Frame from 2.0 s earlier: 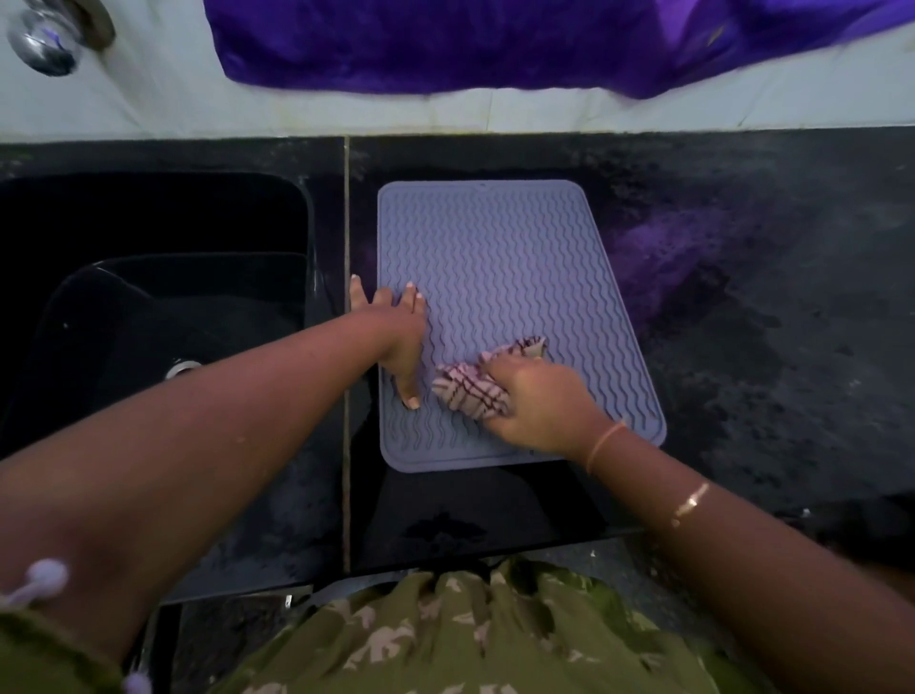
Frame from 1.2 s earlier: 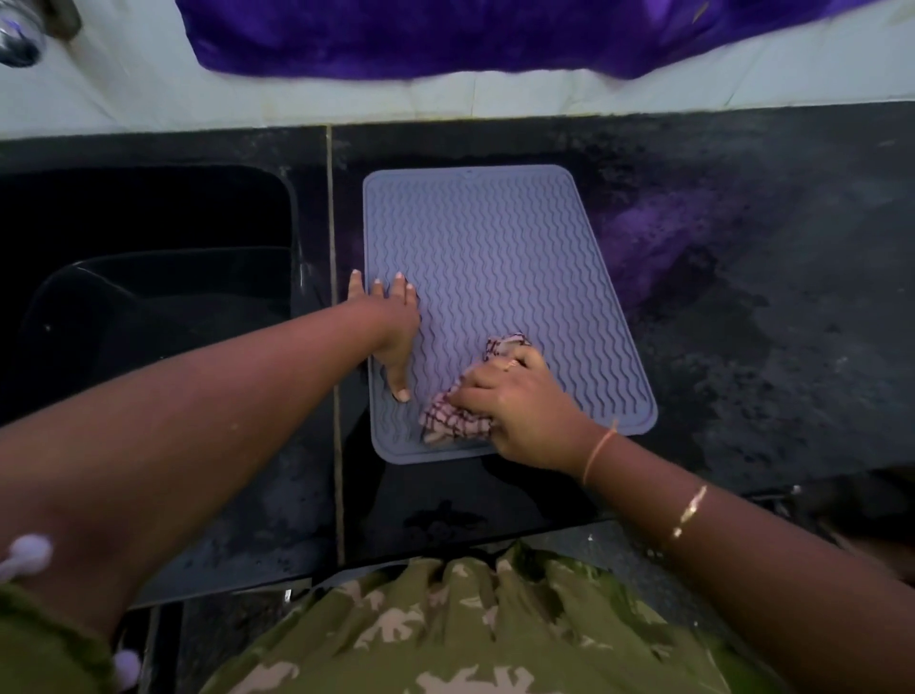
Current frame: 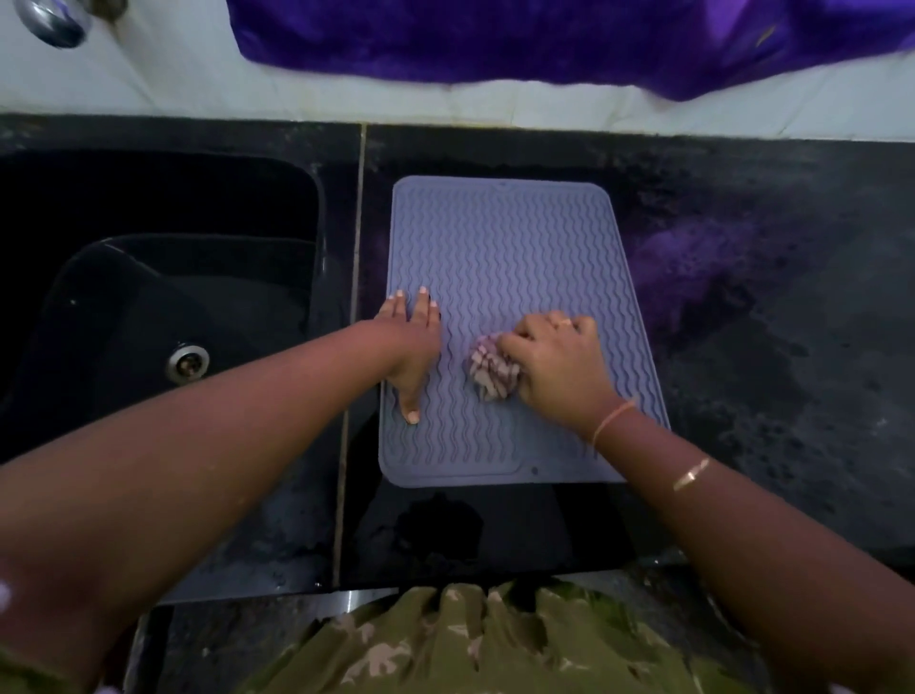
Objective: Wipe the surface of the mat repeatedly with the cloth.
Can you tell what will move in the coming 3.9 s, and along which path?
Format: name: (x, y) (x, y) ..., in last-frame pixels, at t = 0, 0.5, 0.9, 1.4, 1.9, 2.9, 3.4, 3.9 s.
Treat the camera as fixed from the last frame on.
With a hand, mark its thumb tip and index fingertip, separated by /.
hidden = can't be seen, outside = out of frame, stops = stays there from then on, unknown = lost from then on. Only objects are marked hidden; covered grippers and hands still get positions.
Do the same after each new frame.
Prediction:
checkered cloth: (493, 368) (514, 157) (474, 207) (486, 184) (506, 263) (526, 314) (486, 263) (502, 336)
left hand: (413, 420)/(431, 293) (438, 387)/(429, 305) (456, 337)/(461, 231) (455, 341)/(461, 230) (457, 340)/(460, 226) (455, 337)/(458, 226) (456, 337)/(458, 226) (459, 330)/(468, 252)
right hand: (523, 376)/(510, 350) (535, 157)/(531, 131) (482, 223)/(470, 188) (493, 201)/(489, 176) (517, 281)/(509, 241) (512, 363)/(517, 327) (497, 268)/(501, 252) (510, 353)/(514, 322)

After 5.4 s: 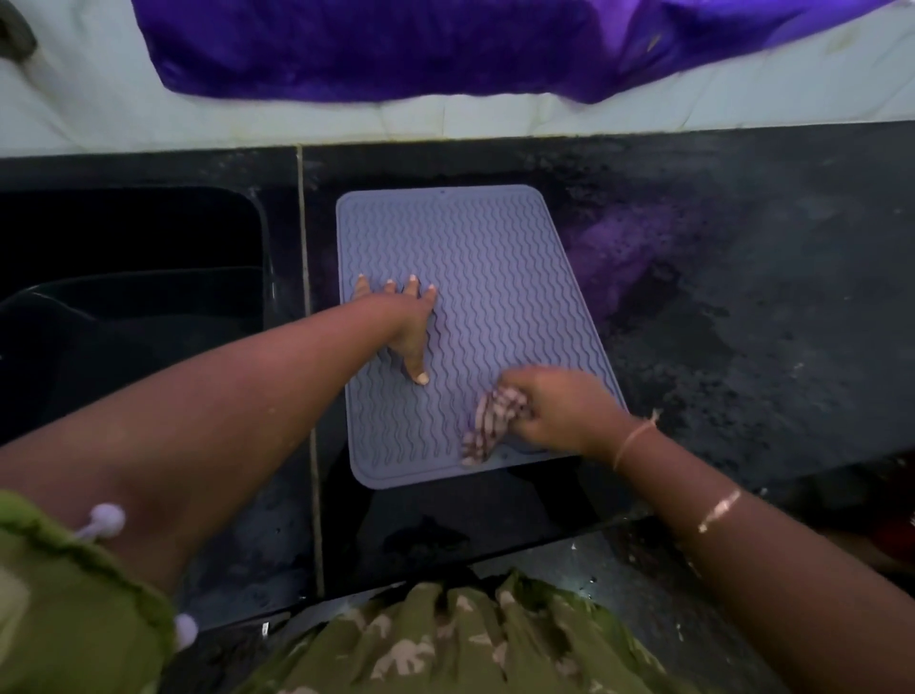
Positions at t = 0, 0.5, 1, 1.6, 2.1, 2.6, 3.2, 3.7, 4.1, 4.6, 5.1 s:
checkered cloth: (495, 419) (490, 409) (531, 309) (473, 230) (464, 236) (460, 232) (488, 223) (468, 270) (453, 226) (483, 285) (488, 355)
left hand: (422, 381)/(429, 280) (425, 382)/(429, 279) (422, 383)/(428, 272) (450, 296)/(420, 215) (449, 301)/(415, 210) (449, 299)/(418, 208) (448, 300)/(420, 203) (447, 301)/(418, 202) (447, 300)/(419, 203) (453, 292)/(446, 204) (458, 367)/(448, 263)
right hand: (507, 419)/(502, 399) (497, 438)/(498, 405) (520, 278)/(523, 281) (488, 169)/(512, 151) (470, 204)/(468, 190) (470, 194)/(463, 176) (503, 179)/(507, 177) (483, 304)/(492, 286) (467, 235)/(466, 219) (481, 285)/(484, 281) (502, 383)/(498, 346)

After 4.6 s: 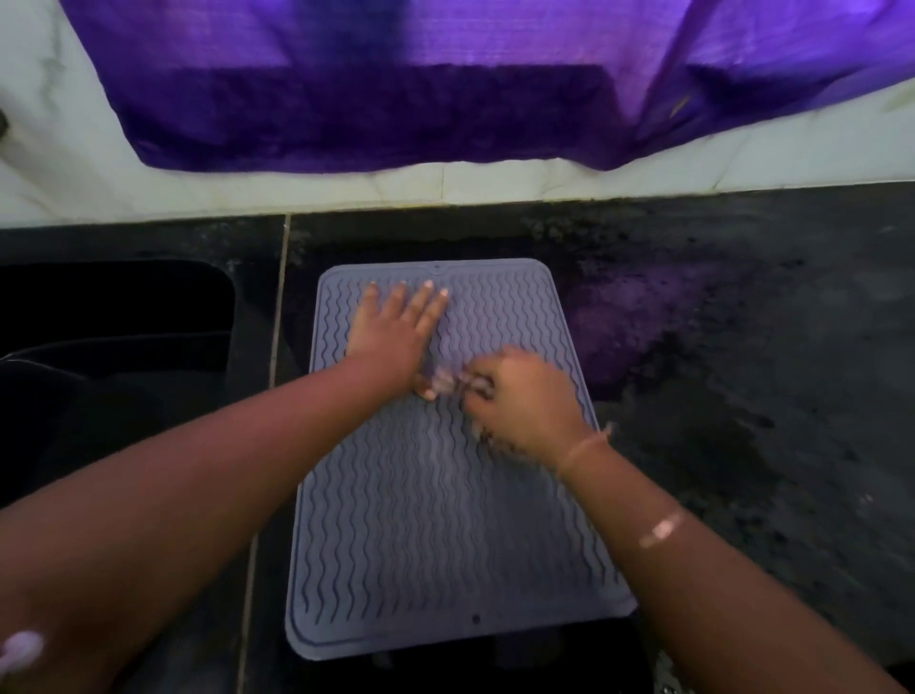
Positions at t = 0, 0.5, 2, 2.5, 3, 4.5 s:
checkered cloth: (469, 386) (470, 475) (486, 481) (477, 546) (475, 527) (532, 416)
left hand: (439, 386)/(435, 286) (437, 481)/(434, 354) (437, 561)/(441, 412) (436, 567)/(441, 412) (438, 566)/(441, 412) (464, 469)/(450, 392)
right hand: (466, 389)/(471, 380) (484, 516)/(483, 462) (466, 450)/(498, 415) (492, 561)/(498, 511) (492, 574)/(496, 527) (536, 379)/(533, 377)

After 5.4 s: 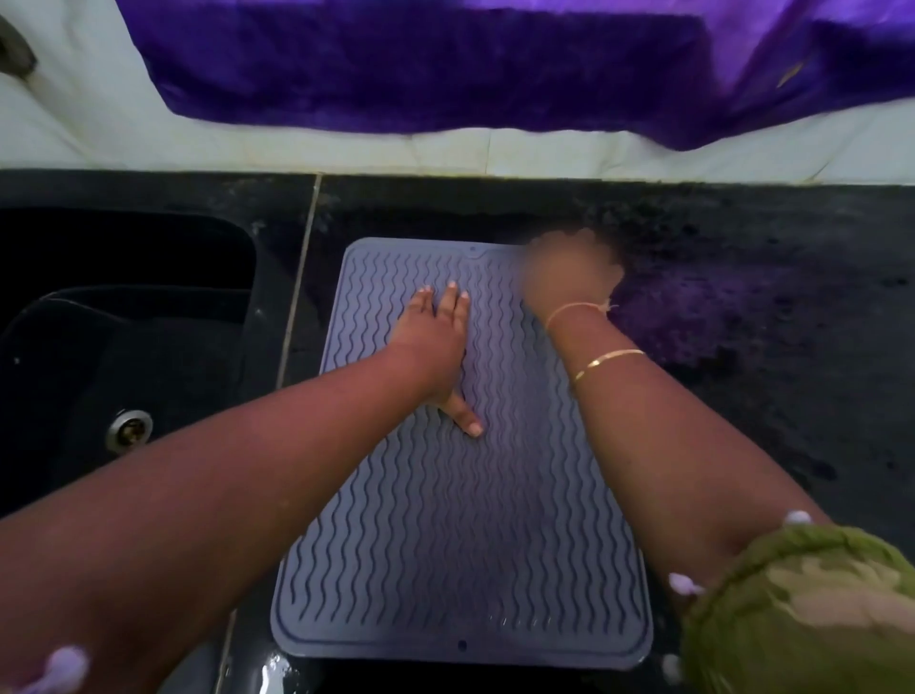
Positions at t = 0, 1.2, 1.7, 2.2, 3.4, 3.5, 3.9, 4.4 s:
checkered cloth: (529, 272) (519, 274) (524, 354) (526, 507) (543, 440) (537, 453) (504, 459) (512, 481)
left hand: (481, 431)/(462, 286) (485, 430)/(465, 286) (489, 430)/(463, 286) (491, 427)/(463, 285) (467, 458)/(463, 401) (455, 491)/(465, 393) (454, 536)/(460, 386) (457, 538)/(460, 386)
right hand: (540, 259)/(560, 248) (524, 268)/(539, 254) (527, 341)/(536, 328) (525, 533)/(543, 498) (564, 434)/(550, 412) (577, 427)/(581, 405) (503, 492)/(520, 443) (528, 518)/(547, 474)

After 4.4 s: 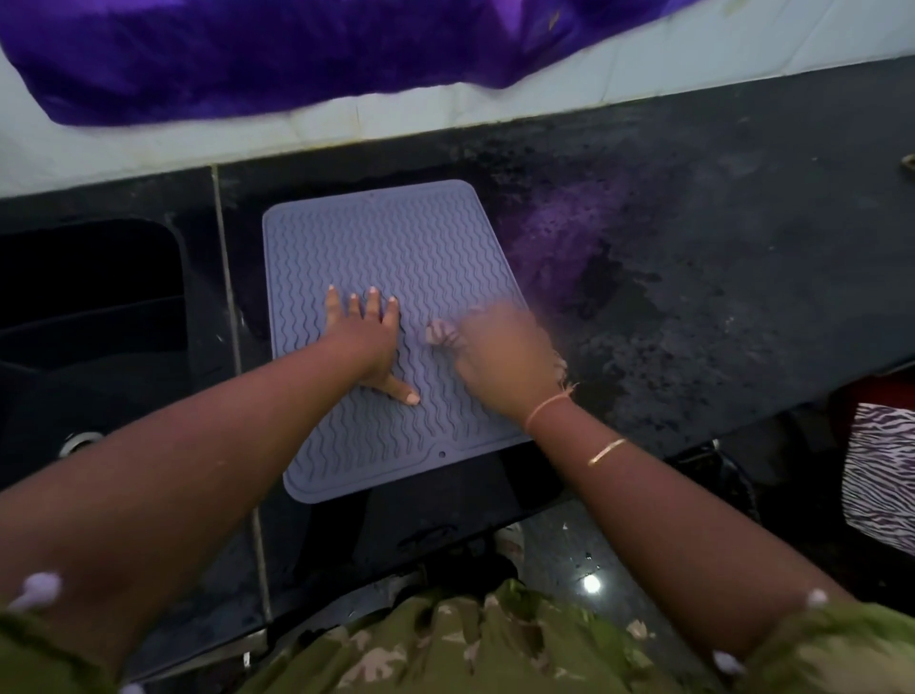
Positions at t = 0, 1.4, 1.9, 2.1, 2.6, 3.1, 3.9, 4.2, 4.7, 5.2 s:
checkered cloth: (446, 336) (419, 191) (455, 270) (431, 200) (454, 329) (438, 243) (451, 271) (510, 414) (488, 415) (605, 336)
left hand: (419, 398)/(388, 291) (420, 302)/(397, 200) (424, 300)/(402, 199) (425, 301)/(403, 199) (428, 297)/(402, 197) (446, 351)/(423, 247) (446, 358)/(458, 282) (444, 355)/(459, 272) (447, 344)/(461, 308) (460, 324)/(457, 309)
right hand: (464, 355)/(470, 325) (447, 193)/(436, 175) (477, 281)/(484, 263) (456, 207)/(459, 191) (487, 369)/(485, 326) (462, 257)/(462, 232) (474, 286)/(480, 263) (528, 455)/(526, 414) (521, 425)/(512, 394) (602, 336)/(588, 324)

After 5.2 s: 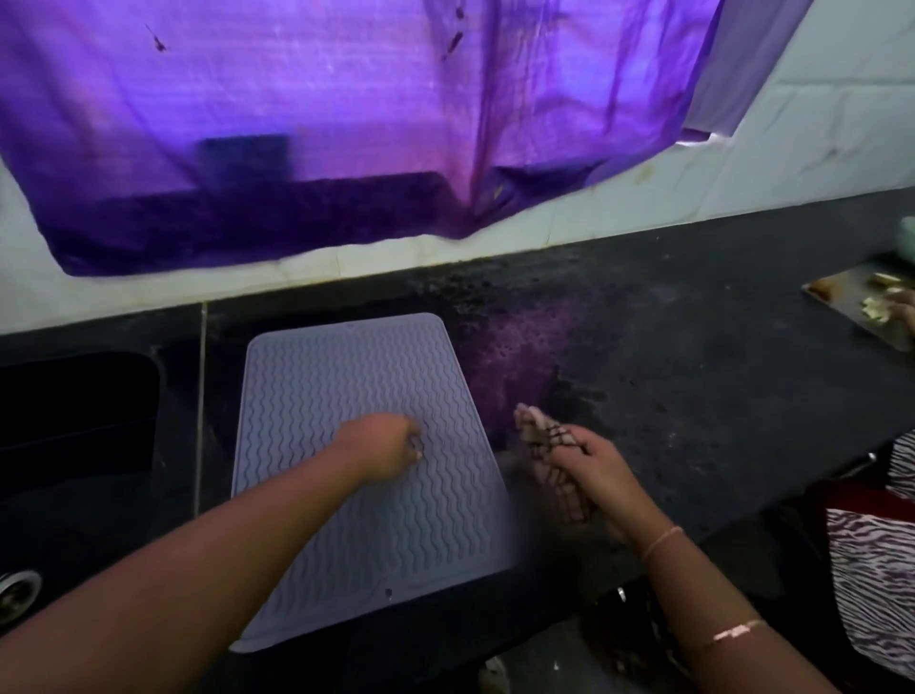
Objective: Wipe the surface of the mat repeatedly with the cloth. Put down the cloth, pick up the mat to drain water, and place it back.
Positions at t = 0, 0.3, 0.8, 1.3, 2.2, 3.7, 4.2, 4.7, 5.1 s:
checkered cloth: (552, 458) (574, 408) (520, 387) (551, 391) stops
grey silicone drying mat: (366, 455) (366, 455) (366, 455) (366, 455) (373, 430) (290, 154) (311, 167) (303, 186) (305, 162)
left hand: (418, 447)/(418, 431) (411, 433)/(408, 420) (413, 422)/(410, 410) (355, 547)/(346, 520) (318, 546)/(308, 546) outside outside outside outside
right hand: (547, 459)/(534, 447) (561, 390)/(557, 375) (519, 411)/(535, 362) (402, 528)/(390, 490) (368, 586)/(378, 519) outside outside (388, 27)/(365, 29) (381, 9)/(361, 7)

